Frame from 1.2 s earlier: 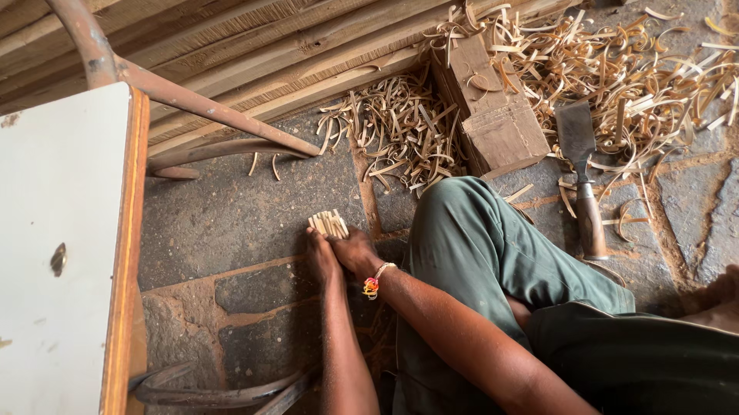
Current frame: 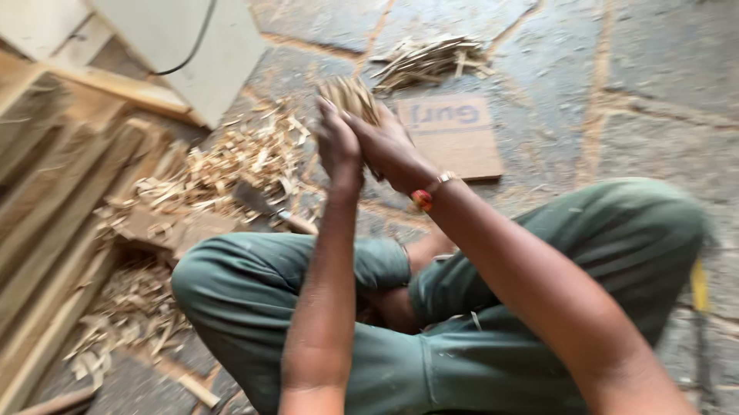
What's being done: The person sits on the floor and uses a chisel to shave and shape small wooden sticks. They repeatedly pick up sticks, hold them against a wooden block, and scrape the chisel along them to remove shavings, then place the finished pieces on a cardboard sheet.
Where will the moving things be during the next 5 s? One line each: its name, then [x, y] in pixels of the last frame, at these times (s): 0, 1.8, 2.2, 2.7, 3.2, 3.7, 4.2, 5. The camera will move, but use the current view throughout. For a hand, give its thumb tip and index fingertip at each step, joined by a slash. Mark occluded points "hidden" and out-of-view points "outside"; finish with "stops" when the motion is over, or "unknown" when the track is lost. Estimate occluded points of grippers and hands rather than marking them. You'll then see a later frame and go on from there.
large bundle of wooden sticks: [349, 104] [433, 140] [444, 137] stops
small bunch of thin wooden sticks: hidden [200, 407] [305, 203] [399, 156] [385, 163] [393, 167] [382, 179] [383, 178]
left hand: [318, 103]/[335, 111] [203, 393]/[195, 403] [304, 209]/[297, 199] [396, 161]/[395, 150] [384, 166]/[382, 159] [395, 171]/[394, 161] [385, 176]/[384, 170] [392, 179]/[390, 176]
right hand: [343, 111]/[347, 104] [450, 140]/[458, 134] [416, 184]/[427, 173] [424, 183]/[424, 192] [409, 171]/[407, 168] [400, 178]/[398, 173] [424, 175]/[431, 181] [414, 178]/[420, 178]

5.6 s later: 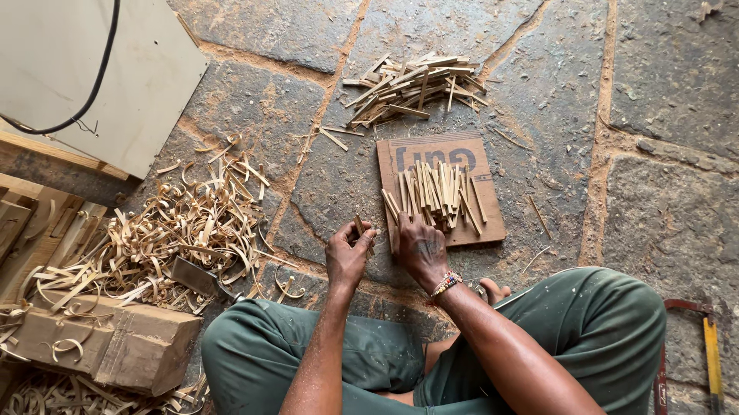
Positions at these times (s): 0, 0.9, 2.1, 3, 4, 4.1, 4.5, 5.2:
single thin wooden stick: [390, 206] [394, 223] [379, 219] [376, 222] [388, 256] [401, 297] outside outside
small bunch of thin wooden sticks: [361, 229] [375, 240] [368, 224] [368, 224] [345, 226] stops
left hand: [371, 232]/[369, 228] [380, 237]/[379, 231] [369, 227]/[369, 216] [365, 226]/[365, 215] [385, 264]/[386, 251] [400, 299]/[403, 284] outside outside
right hand: [400, 226]/[407, 227] [399, 240]/[402, 227] [390, 223]/[382, 210] [384, 228]/[380, 215] [393, 271]/[382, 264] [405, 302]/[395, 286] outside outside

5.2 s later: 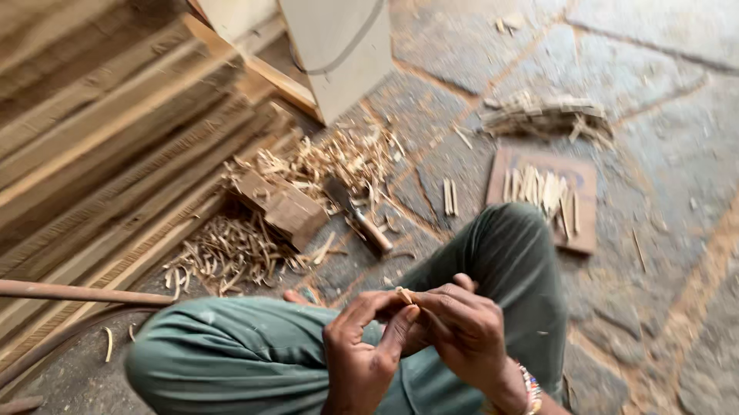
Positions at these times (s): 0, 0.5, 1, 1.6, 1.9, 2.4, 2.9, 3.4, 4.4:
wide chisel with wooden handle: [354, 214] [359, 217] [370, 224] [366, 253] [368, 269] [378, 278] [363, 264] [337, 241] [354, 255]
single thin wooden stick: [405, 296] [296, 225] [298, 230] [271, 204] stops
left hand: [410, 308]/[399, 296] [294, 221]/[296, 232] [299, 227]/[298, 231] [369, 238]/[369, 236] [373, 251]/[369, 267] [377, 248]/[369, 265] [388, 248]/[387, 239] [370, 229]/[366, 211] [369, 241]/[370, 246]
right hand: [420, 313]/[410, 294] [376, 255]/[382, 234] [387, 252]/[394, 240] [401, 280]/[395, 263] [425, 329]/[432, 297] [523, 290]/[448, 296] [414, 298]/[413, 282] [360, 260]/[358, 260] [401, 278]/[394, 270]

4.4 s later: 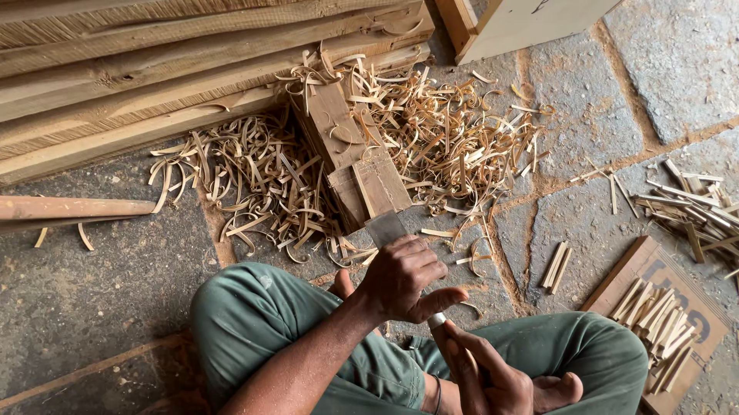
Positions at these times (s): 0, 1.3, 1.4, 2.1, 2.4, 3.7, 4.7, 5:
wide chisel with wooden handle: [427, 302] [408, 242] [426, 253] [421, 293] [408, 258] [413, 248] [428, 253] [426, 295]
single thin wooden stick: [364, 191] [364, 191] [364, 191] [364, 191] [364, 191] [389, 202] [349, 179] [361, 188]
left hand: [461, 304]/[439, 279] [439, 225]/[439, 192] [451, 245]/[448, 213] [460, 295]/[460, 242] [447, 248]/[446, 192] [390, 210]/[382, 196] [354, 176]/[348, 180] [458, 279]/[445, 261]
right hand: [460, 348]/[453, 327] [433, 285]/[428, 270] [448, 301]/[444, 280] [445, 335]/[443, 327] [430, 296]/[426, 293] [426, 284]/[424, 273] [445, 297]/[442, 281] [454, 336]/[451, 320]

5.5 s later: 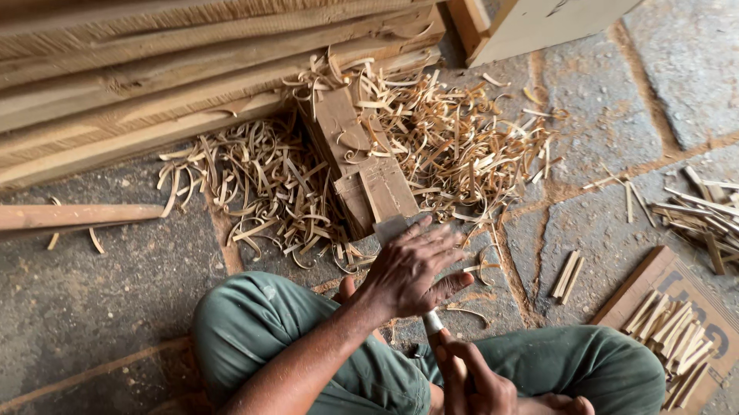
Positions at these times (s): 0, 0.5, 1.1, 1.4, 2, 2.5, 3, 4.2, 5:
wide chisel with wooden handle: [424, 302] [403, 241] [427, 308] [413, 277] [433, 258] [431, 307] [405, 248] [446, 287] [425, 299]
left hand: [463, 286]/[458, 253] [442, 226]/[446, 180] [466, 315]/[456, 283] [450, 281]/[450, 242] [462, 257]/[456, 218] [473, 302]/[459, 287] [450, 249]/[451, 209] [359, 186]/[353, 193] [464, 294]/[463, 249]
right hand: [444, 348]/[446, 345] [430, 294]/[427, 291] [455, 354]/[452, 339] [441, 325]/[441, 323] [452, 299]/[448, 283] [456, 345]/[454, 335] [425, 284]/[422, 282] [464, 329]/[464, 310] [448, 342]/[450, 340]

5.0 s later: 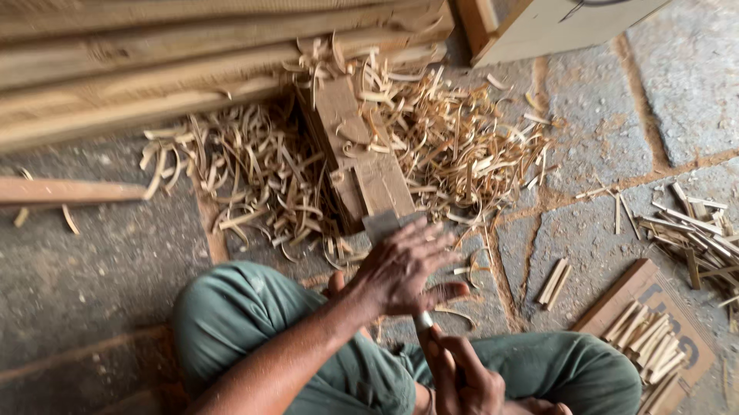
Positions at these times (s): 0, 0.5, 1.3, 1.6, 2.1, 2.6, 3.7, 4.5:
wide chisel with wooden handle: [416, 300] [397, 244] [421, 250] [413, 256] [441, 268] stops
single thin wooden stick: [363, 191] [363, 191] [393, 240] [486, 341] [565, 323] [535, 266] hidden hidden
small bunch of thin wooden sticks: [554, 282] [554, 282] [554, 282] [554, 282] [554, 282] [554, 282] [536, 263] [581, 285]
left hand: [454, 296]/[454, 250] [433, 219]/[437, 175] [371, 223]/[370, 213] [421, 283]/[423, 271] [514, 280]/[509, 264] [511, 249]/[503, 238] [490, 257]/[487, 248] [527, 261]/[529, 252]
right hand: [434, 342]/[435, 340] [415, 276]/[411, 273] [408, 275]/[422, 262] [395, 280]/[413, 275] outside outside [532, 300]/[531, 296] [511, 273]/[514, 277]

